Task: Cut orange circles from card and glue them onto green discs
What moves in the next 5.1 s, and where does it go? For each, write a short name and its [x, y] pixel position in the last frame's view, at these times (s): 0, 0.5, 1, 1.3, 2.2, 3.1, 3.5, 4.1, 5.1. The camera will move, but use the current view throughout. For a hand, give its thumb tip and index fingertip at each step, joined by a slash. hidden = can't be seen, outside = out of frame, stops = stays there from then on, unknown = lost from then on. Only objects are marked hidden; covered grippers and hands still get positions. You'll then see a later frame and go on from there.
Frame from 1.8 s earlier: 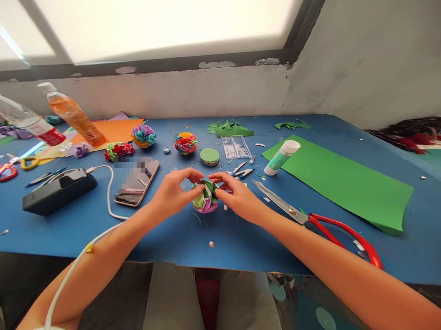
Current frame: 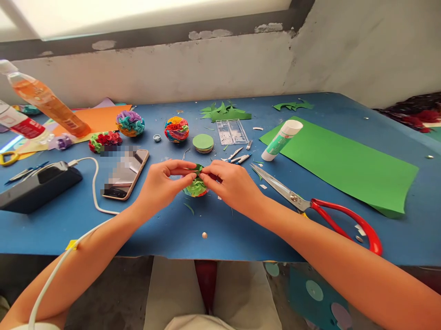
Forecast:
left hand: [197, 175]/[196, 168] [199, 174]/[196, 167] [194, 170]/[191, 161] [190, 164]/[187, 159] [191, 173]/[196, 167] [191, 179]/[197, 178] [191, 179]/[201, 172] [195, 188]/[197, 178] [199, 178]/[200, 177]
right hand: [203, 174]/[201, 181] [201, 175]/[202, 181] [207, 173]/[207, 179] [214, 162]/[218, 171] [204, 179]/[198, 180] [207, 172]/[205, 171] [208, 174]/[206, 174] [207, 177]/[204, 179] [206, 169]/[202, 156]

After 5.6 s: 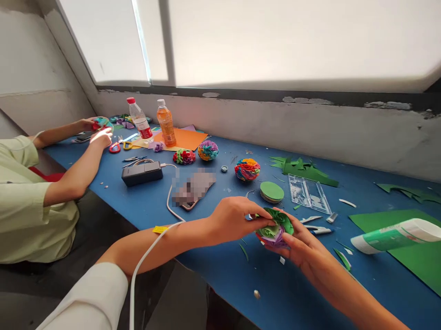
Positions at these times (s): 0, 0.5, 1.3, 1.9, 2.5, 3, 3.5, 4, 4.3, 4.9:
green and multicolored paper flower ball: [274, 230] [280, 224] [278, 231] [283, 240] [270, 243] [274, 228] [283, 235] [276, 235] [272, 221] [273, 230]
left hand: [273, 223]/[272, 219] [283, 241]/[285, 204] [282, 255]/[280, 208] [284, 250]/[285, 224] [274, 241]/[279, 227] [270, 228]/[279, 212] [280, 245]/[284, 208] [278, 217]/[282, 227] [283, 245]/[269, 204] [287, 260]/[274, 205]
right hand: [278, 224]/[270, 208] [293, 217]/[280, 214] [300, 226]/[290, 221] [301, 223]/[288, 220] [289, 229]/[274, 225] [275, 244]/[279, 214] [276, 255]/[294, 220] [265, 256]/[287, 210] [305, 230]/[280, 209] [295, 219]/[270, 216]

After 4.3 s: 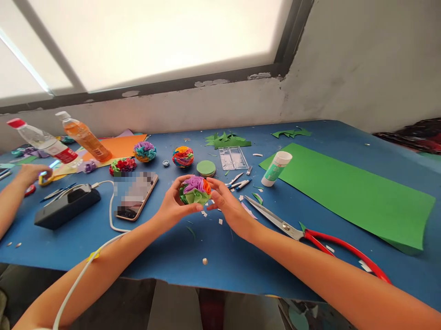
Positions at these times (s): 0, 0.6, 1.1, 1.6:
green and multicolored paper flower ball: [195, 192] [200, 198] [203, 189] [188, 198]
left hand: [204, 207]/[193, 178] [209, 218]/[198, 177] [187, 178]/[204, 183] [192, 187]/[193, 180]
right hand: [212, 188]/[203, 179] [212, 182]/[200, 188] [211, 189]/[207, 173] [214, 184]/[206, 180]

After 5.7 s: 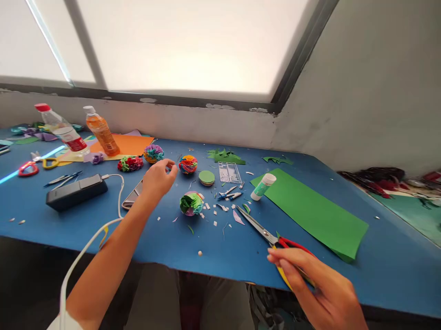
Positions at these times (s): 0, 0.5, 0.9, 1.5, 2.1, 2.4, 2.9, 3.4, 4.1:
green and multicolored paper flower ball: [192, 204] [192, 204] [192, 204] [192, 204] [192, 204] [192, 196] [167, 179] [170, 181] [170, 181]
small round silver object: [168, 168] [172, 168] [176, 154] [186, 109] hidden hidden hidden hidden hidden
left hand: [175, 170]/[173, 170] [175, 168]/[165, 167] [172, 146]/[163, 147] [192, 108]/[187, 103] [196, 191]/[196, 179] [196, 200]/[201, 187] [190, 184]/[192, 180] [213, 205]/[213, 194] [240, 232]/[227, 206]
right hand: [280, 259]/[264, 251] [256, 232]/[249, 230] [227, 211]/[224, 211] [201, 190]/[199, 178] [297, 218]/[304, 209] [301, 218]/[301, 214] [292, 215]/[299, 208] [310, 210]/[314, 213] [273, 231]/[266, 221]

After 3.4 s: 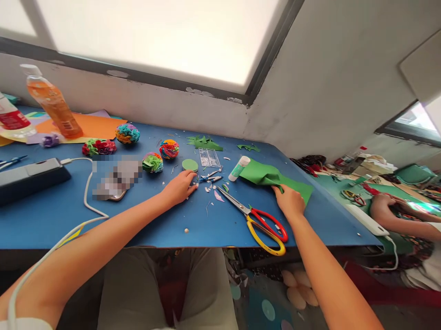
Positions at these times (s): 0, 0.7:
large red and yellow scissors: [247, 212] [252, 202]
left hand: [197, 185]/[197, 176] [222, 207]/[210, 186]
right hand: [274, 185]/[276, 187] [249, 202]/[243, 195]

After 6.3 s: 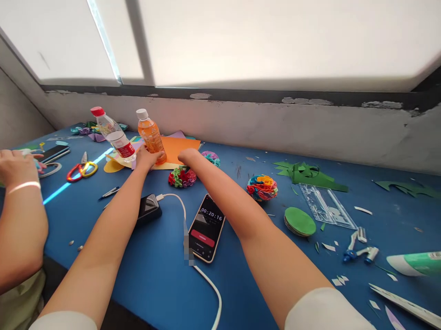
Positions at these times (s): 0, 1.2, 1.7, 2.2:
orange card sheet: [176, 150] [187, 150] [189, 151] [190, 152]
right hand: [176, 163]/[176, 159] [215, 155]/[219, 151] unknown

